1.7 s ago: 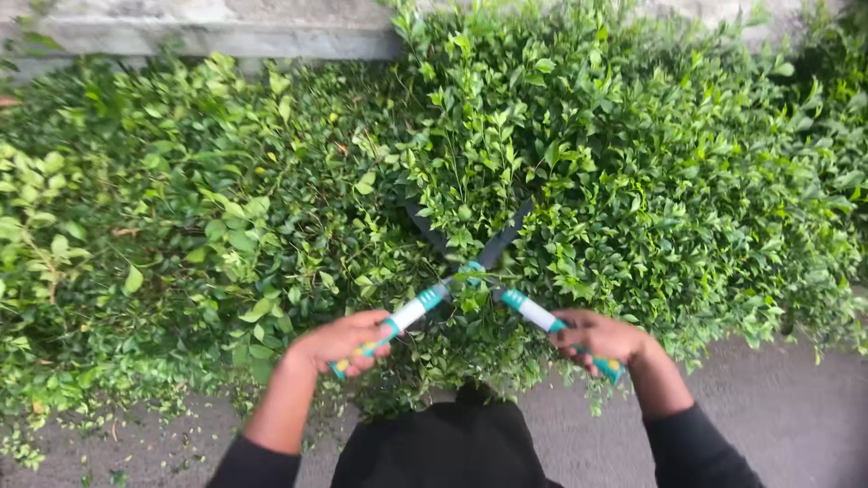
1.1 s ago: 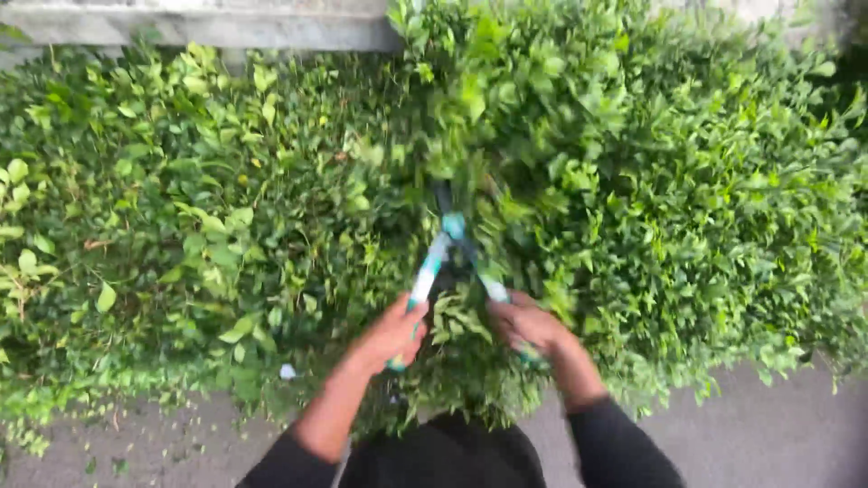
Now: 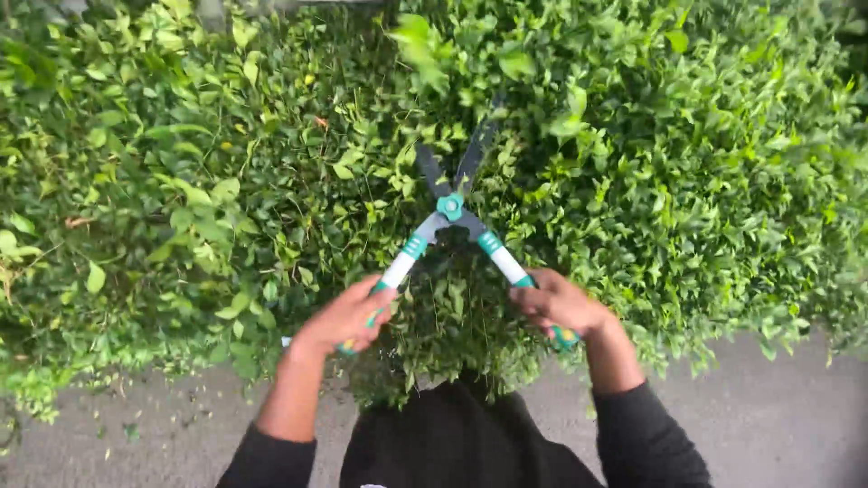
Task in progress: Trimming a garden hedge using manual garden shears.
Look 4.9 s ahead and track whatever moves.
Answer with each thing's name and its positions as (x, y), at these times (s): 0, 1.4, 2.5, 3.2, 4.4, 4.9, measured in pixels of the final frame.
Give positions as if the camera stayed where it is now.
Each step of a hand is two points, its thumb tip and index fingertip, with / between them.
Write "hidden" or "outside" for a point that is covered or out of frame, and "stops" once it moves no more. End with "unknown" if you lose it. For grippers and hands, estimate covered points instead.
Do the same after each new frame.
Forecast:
hedge shears with teal and white handles: (450, 207) (474, 153) (475, 115) (323, 228) (469, 119) (466, 117)
left hand: (392, 295)/(395, 293) (422, 213)/(424, 223) (433, 197)/(435, 203) (330, 340)/(340, 334) (424, 190)/(423, 197) (416, 209)/(413, 214)
right hand: (514, 297)/(522, 299) (528, 235)/(525, 233) (538, 193)/(549, 203) (421, 294)/(427, 282) (500, 190)/(500, 196) (519, 203)/(524, 210)

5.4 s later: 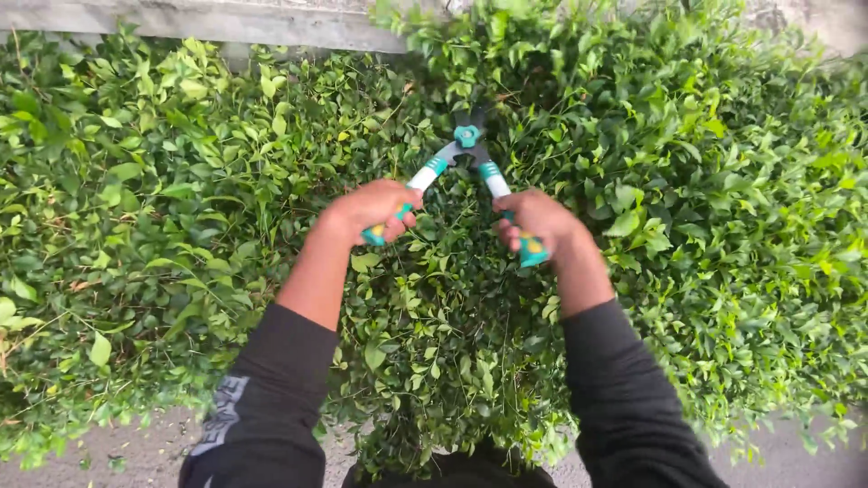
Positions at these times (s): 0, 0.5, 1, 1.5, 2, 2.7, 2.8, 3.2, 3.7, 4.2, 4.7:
hedge shears with teal and white handles: (467, 137) (474, 144) (461, 189) (495, 121) (476, 120) (472, 130) (469, 112) (459, 143) (459, 136) (500, 139) (486, 139)
left hand: (417, 196)/(414, 205) (437, 229)/(440, 235) (394, 272)/(397, 275) (456, 176)/(449, 185) (450, 190)/(447, 201) (408, 193)/(406, 196) (412, 164)/(410, 175) (427, 223)/(427, 227) (445, 227)/(445, 235) (457, 203)/(447, 218) (463, 208)/(457, 221)
right hand: (496, 204)/(498, 208) (486, 224)/(489, 243) (532, 261)/(535, 269) (529, 190)/(526, 198) (511, 206)/(506, 218) (534, 193)/(533, 204) (518, 173)/(520, 184) (486, 229)/(490, 234) (481, 223)/(478, 233) (554, 207)/(554, 217) (520, 215)/(518, 219)

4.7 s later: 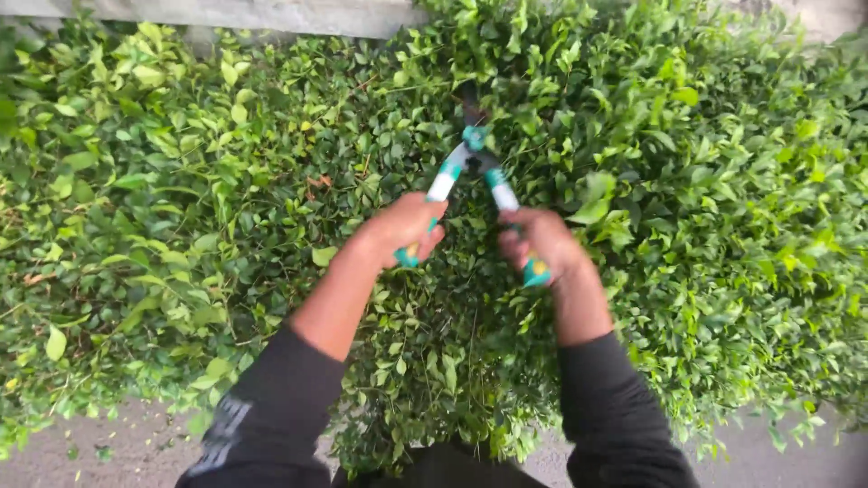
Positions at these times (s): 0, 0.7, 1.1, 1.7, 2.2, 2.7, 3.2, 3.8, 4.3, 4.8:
hedge shears with teal and white handles: (473, 137) (467, 183) (471, 127) (461, 153) (504, 121) (343, 262) (491, 344) outside outside (560, 477)
left hand: (449, 208)/(443, 222) (400, 247)/(399, 256) (457, 212)/(449, 236) (429, 236)/(428, 238) (458, 209)/(462, 215) (335, 374)/(339, 371) outside/(431, 468) outside outside outside
right hand: (508, 216)/(505, 220) (536, 254)/(530, 265) (501, 206)/(501, 210) (513, 237)/(507, 244) (539, 201)/(540, 207) (396, 358)/(400, 349) outside/(506, 461) outside outside outside

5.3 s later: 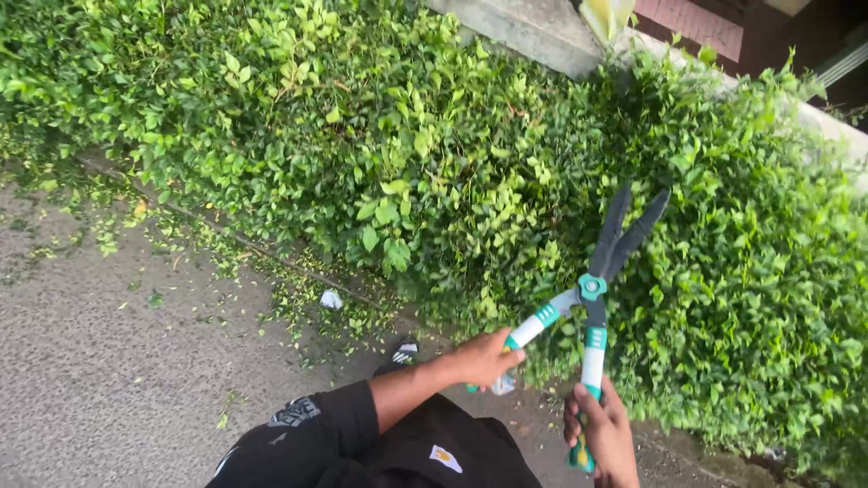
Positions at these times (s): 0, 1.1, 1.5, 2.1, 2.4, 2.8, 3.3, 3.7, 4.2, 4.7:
hedge shears with teal and white handles: (591, 287) (346, 218) (485, 106) (255, 237) (311, 205) (401, 132) (281, 320) (384, 180) (273, 240) (335, 186)
left hand: (524, 358)/(511, 350) (342, 304)/(338, 303) (453, 169)/(441, 175) (296, 310)/(305, 317) (337, 283)/(341, 289) (380, 208)/(366, 204) (327, 368)/(340, 369) (367, 258)/(360, 259) (294, 309)/(304, 316) (307, 266)/(299, 260)
right hand: (577, 388)/(575, 369) (397, 294)/(393, 281) (504, 165)/(502, 166) (327, 277)/(325, 263) (376, 265)/(371, 250) (425, 199)/(426, 196) (347, 344)/(342, 321) (450, 249)/(447, 238) (335, 283)/(332, 270) (398, 252)/(398, 248)

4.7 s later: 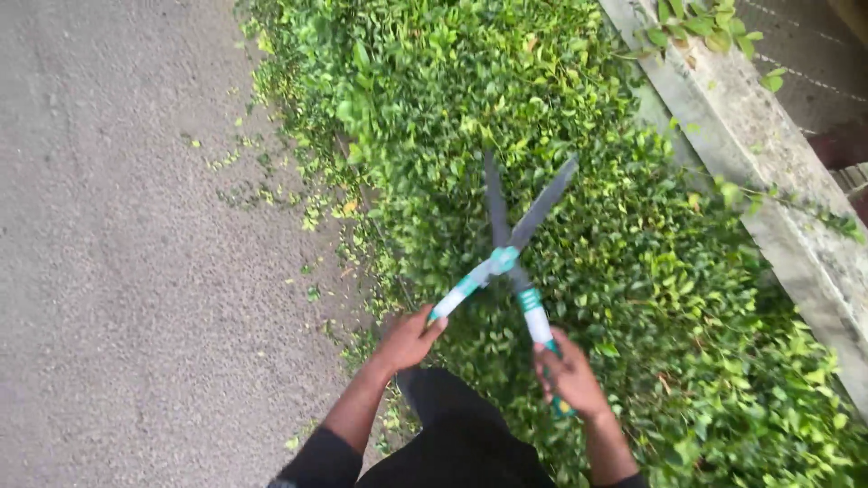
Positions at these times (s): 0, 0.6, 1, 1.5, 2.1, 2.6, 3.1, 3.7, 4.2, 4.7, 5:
hedge shears with teal and white handles: (503, 259) (599, 248) (604, 268) (531, 308) (616, 313) (527, 296) (527, 341) (450, 368) (448, 405) (438, 379) (406, 404)
left hand: (444, 320)/(435, 307) (527, 299)/(513, 289) (530, 317)/(512, 305) (488, 331)/(466, 332) (514, 327)/(507, 306) (464, 350)/(447, 335) (464, 368)/(444, 355) (396, 392)/(377, 392) (405, 400)/(376, 401) (387, 385)/(373, 379) (361, 412)/(337, 414)
right hand: (534, 353)/(532, 346) (594, 333)/(592, 331) (585, 351)/(588, 351) (517, 370)/(517, 382) (569, 398)/(572, 395) (514, 377)/(521, 376) (500, 418)/(509, 415) (468, 434)/(471, 432) unknown

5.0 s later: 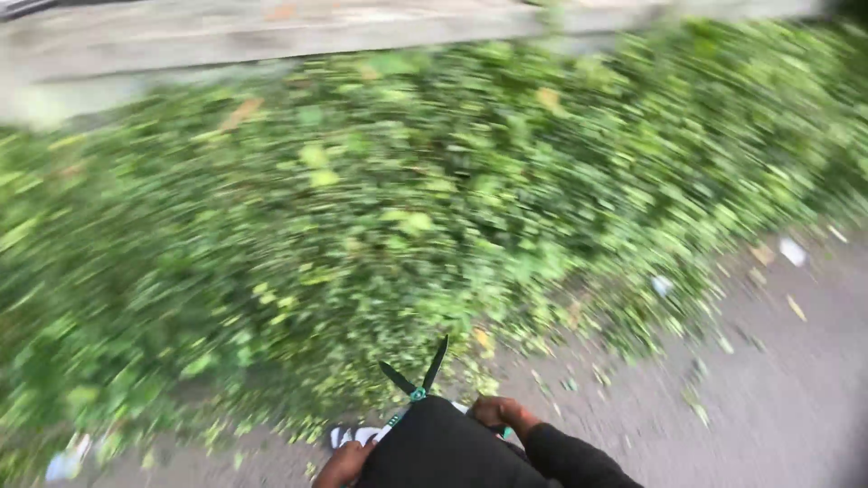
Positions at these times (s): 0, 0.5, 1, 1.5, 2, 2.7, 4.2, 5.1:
hedge shears with teal and white handles: (418, 394) (470, 394) (522, 343) (504, 340) (512, 377) (536, 387) (659, 280) (654, 241)
left hand: (383, 432)/(370, 450) (420, 428)/(401, 435) (449, 367)/(437, 360) (425, 369)/(418, 368) (438, 396)/(432, 396) (463, 386)/(450, 385) (593, 334)/(577, 340) (576, 299)/(564, 307)
right hand: (484, 438)/(480, 433) (491, 457)/(497, 471) (514, 422)/(512, 424) (471, 427)/(472, 429) (471, 463)/(470, 459) (521, 481)/(502, 487) (635, 355)/(621, 360) (633, 311)/(623, 327)

